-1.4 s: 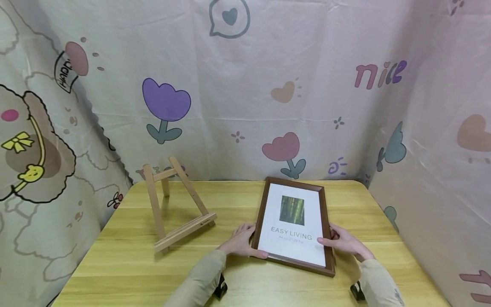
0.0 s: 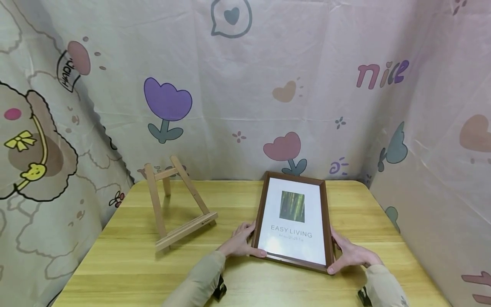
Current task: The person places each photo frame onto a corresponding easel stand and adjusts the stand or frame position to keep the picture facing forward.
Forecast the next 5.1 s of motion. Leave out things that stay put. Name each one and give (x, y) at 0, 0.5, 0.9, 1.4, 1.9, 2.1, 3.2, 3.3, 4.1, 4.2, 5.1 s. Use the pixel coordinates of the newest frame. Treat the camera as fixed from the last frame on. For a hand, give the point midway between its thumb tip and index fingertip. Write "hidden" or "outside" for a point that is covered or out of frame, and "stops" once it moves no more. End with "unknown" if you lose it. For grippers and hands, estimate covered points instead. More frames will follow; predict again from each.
brown wooden photo frame: (292, 221) (293, 216) (294, 215) (293, 211) (292, 205) (292, 201) (285, 186) (284, 185) (261, 173) (258, 171) (217, 167)
left hand: (256, 239) (256, 236) (257, 235) (257, 235) (256, 232) (256, 230) (249, 222) (248, 220) (229, 214) (225, 213) (188, 215)
right hand: (328, 251) (328, 246) (329, 245) (328, 242) (327, 238) (326, 236) (317, 221) (315, 219) (295, 206) (291, 205) (256, 194)

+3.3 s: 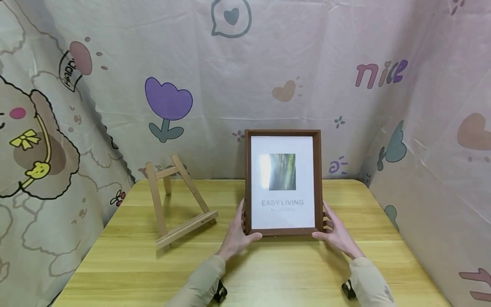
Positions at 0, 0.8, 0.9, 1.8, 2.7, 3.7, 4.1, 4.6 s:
brown wooden photo frame: (283, 183) (260, 172) (257, 170) (217, 166) (181, 169) (167, 176) stops
left hand: (248, 219) (229, 212) (225, 211) (189, 213) (154, 219) (140, 226) stops
right hand: (314, 218) (294, 205) (291, 203) (255, 193) (224, 190) (210, 195) stops

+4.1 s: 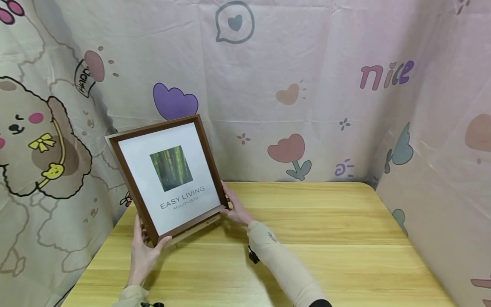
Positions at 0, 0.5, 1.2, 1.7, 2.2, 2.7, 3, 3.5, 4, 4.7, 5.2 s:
brown wooden photo frame: (173, 179) (171, 179) (169, 179) (171, 179) (174, 178) (179, 177) (183, 177) (189, 175) (194, 175) (201, 174) (206, 173)
small wooden easel stand: (193, 229) (193, 229) (191, 229) (192, 229) (194, 229) (197, 229) (200, 228) (204, 227) (207, 227) (212, 226) (216, 225)
left hand: (147, 226) (144, 227) (145, 228) (152, 234) (155, 232) (153, 225) (156, 224) (161, 222) (164, 220) (170, 218) (175, 217)
right hand: (214, 197) (213, 197) (210, 204) (211, 204) (214, 204) (219, 201) (222, 201) (226, 201) (230, 201) (236, 201) (241, 202)

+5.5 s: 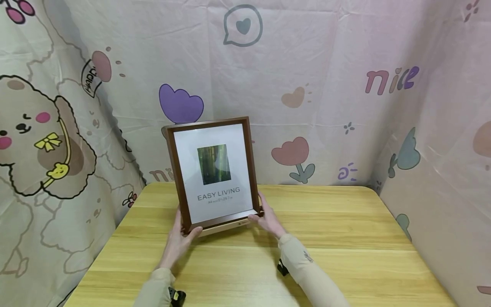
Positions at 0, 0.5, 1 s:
brown wooden photo frame: (214, 175) (220, 175) (225, 174)
left hand: (183, 217) (188, 216) (193, 215)
right hand: (248, 204) (252, 205) (258, 205)

